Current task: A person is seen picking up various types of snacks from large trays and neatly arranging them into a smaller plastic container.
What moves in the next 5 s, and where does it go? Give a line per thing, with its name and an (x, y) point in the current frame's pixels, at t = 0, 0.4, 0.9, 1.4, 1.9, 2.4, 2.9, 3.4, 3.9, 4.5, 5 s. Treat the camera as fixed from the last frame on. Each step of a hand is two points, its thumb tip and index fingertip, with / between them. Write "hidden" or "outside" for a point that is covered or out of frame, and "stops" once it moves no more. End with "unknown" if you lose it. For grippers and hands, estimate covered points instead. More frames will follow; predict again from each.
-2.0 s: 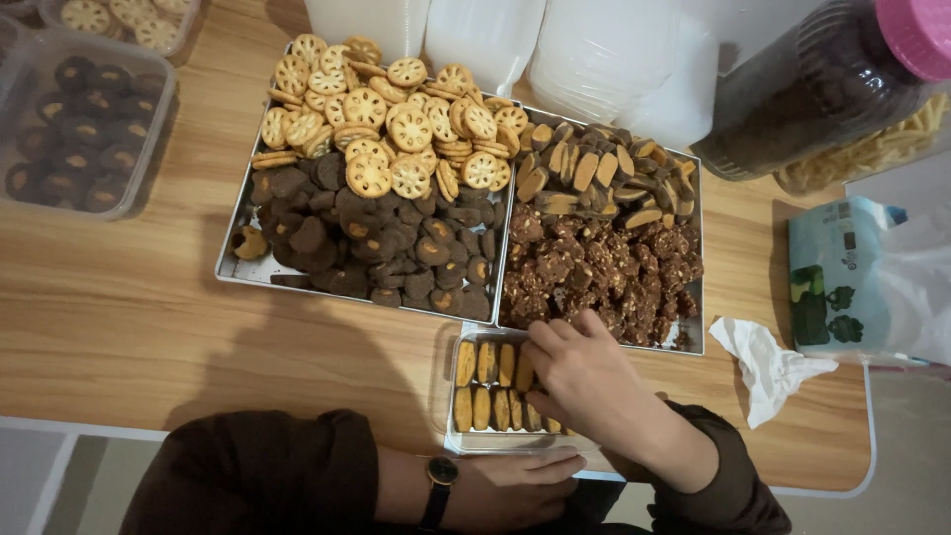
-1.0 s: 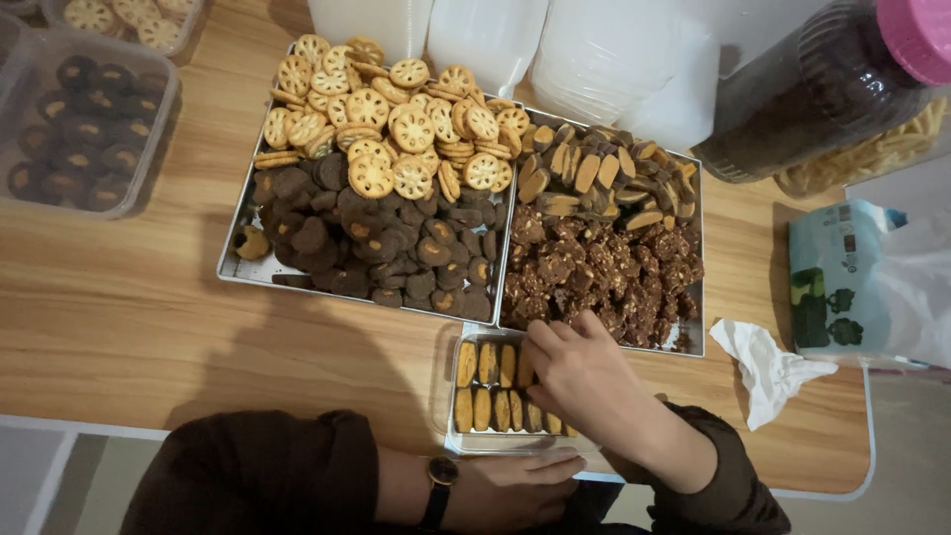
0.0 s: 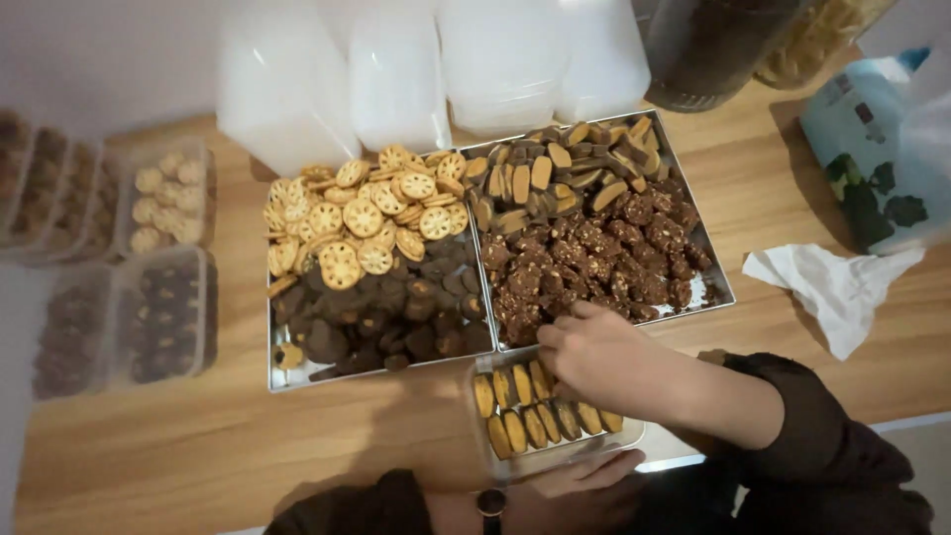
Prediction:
oval chocolate-edged golden cookie: hidden hidden hidden hidden hidden hidden (526, 320) (529, 326) (513, 360) (512, 337) (636, 209)
left hand: (613, 507)/(632, 491) (619, 505)/(644, 497) (605, 507)/(627, 504) (594, 510)/(622, 510) (583, 513)/(618, 508) (591, 511)/(615, 500) (590, 513)/(614, 505) (589, 513)/(617, 501) (590, 520)/(612, 506) stops
right hand: (558, 395)/(561, 371) (555, 375)/(565, 381) (561, 357)/(562, 368) (549, 351)/(560, 351) (557, 340)/(562, 335) (540, 376)/(547, 372) (525, 360)/(534, 337) (525, 343)/(542, 332) (495, 378)/(513, 358) (524, 355)/(522, 346) (624, 224)/(648, 185)

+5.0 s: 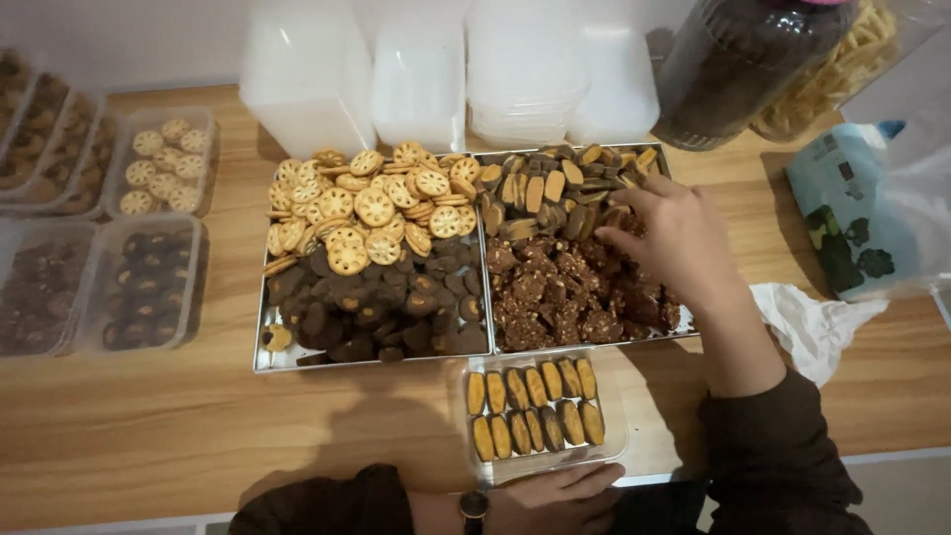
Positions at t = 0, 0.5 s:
right hand: (598, 235)/(619, 197) (567, 191)/(560, 189)

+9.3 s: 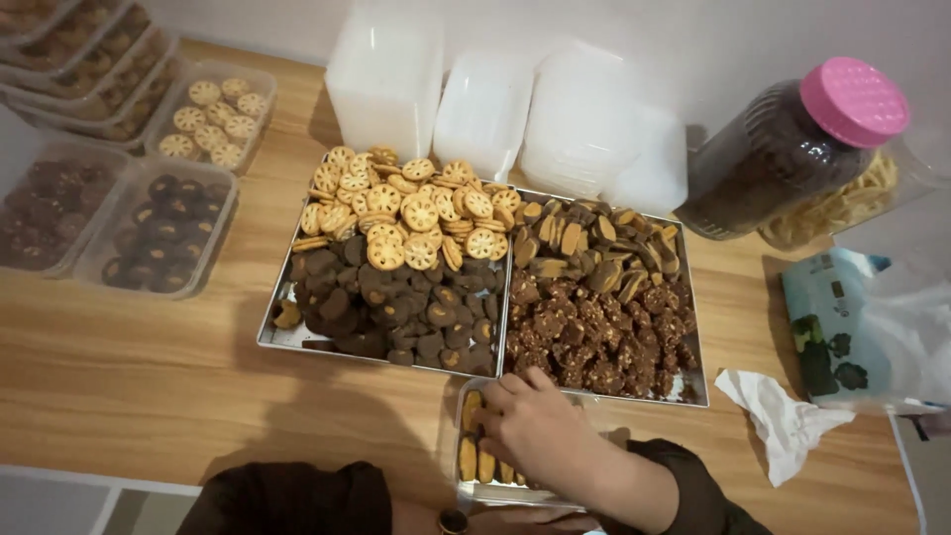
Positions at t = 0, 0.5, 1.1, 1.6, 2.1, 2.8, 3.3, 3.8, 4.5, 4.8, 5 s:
oval chocolate-edged golden cookie: (547, 267) (547, 267) (537, 267) (534, 272) (528, 309) (483, 394) (500, 419) (494, 414) stops
right hand: (482, 449)/(480, 425) (562, 282)/(559, 262) (546, 273)/(555, 259) (542, 281)/(539, 262) (534, 319)/(527, 304) (511, 431)/(491, 420) (499, 461)/(508, 408) (487, 445)/(494, 394) (487, 447)/(502, 398) stops

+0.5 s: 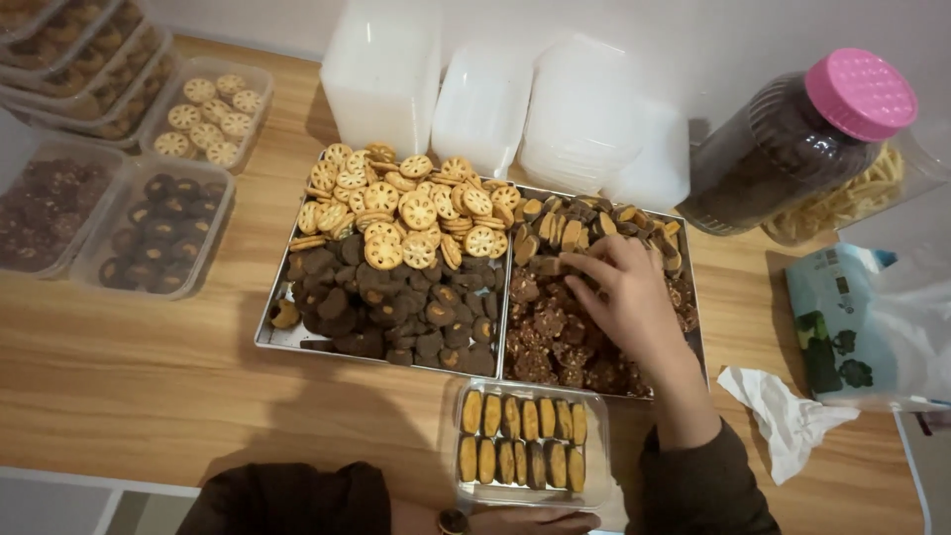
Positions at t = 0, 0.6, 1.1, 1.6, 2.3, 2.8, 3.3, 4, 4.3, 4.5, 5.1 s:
oval chocolate-edged golden cookie: (547, 266) (542, 266) (538, 271) (533, 308) (487, 394) (504, 419) (498, 414) (492, 413) stops
right hand: (567, 281)/(564, 261) (551, 272)/(560, 258) (547, 280)/(544, 261) (539, 319)/(532, 304) (515, 432)/(494, 421) (502, 462)/(512, 409) (491, 446)/(498, 394) (491, 447)/(506, 399) (493, 444)/(507, 399) (494, 441)/(506, 398) (488, 442)/(497, 396)

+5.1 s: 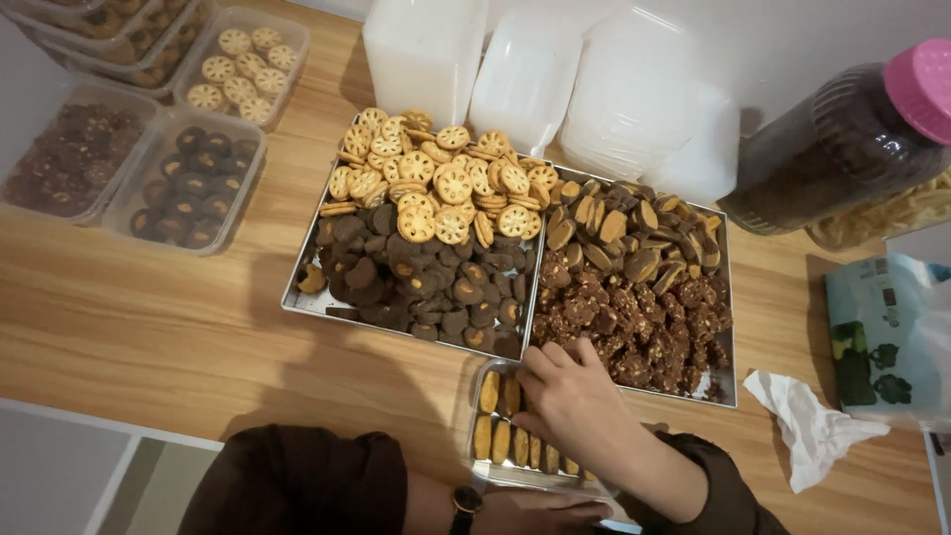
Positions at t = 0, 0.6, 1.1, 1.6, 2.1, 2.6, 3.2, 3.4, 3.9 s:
left hand: (563, 509)/(602, 502) (560, 500)/(603, 499) (558, 505)/(601, 501) (563, 508)/(603, 499) (560, 513)/(599, 498) (560, 530)/(599, 499) (559, 520)/(597, 500) (550, 521)/(597, 499) (558, 523)/(596, 501)
right hand: (515, 426)/(528, 381) (511, 423)/(515, 385) (509, 421)/(515, 396) (512, 423)/(522, 406) (516, 424)/(518, 404) (668, 275)/(665, 245) (658, 280)/(657, 256) (651, 285)/(655, 267) (670, 261)/(684, 251)

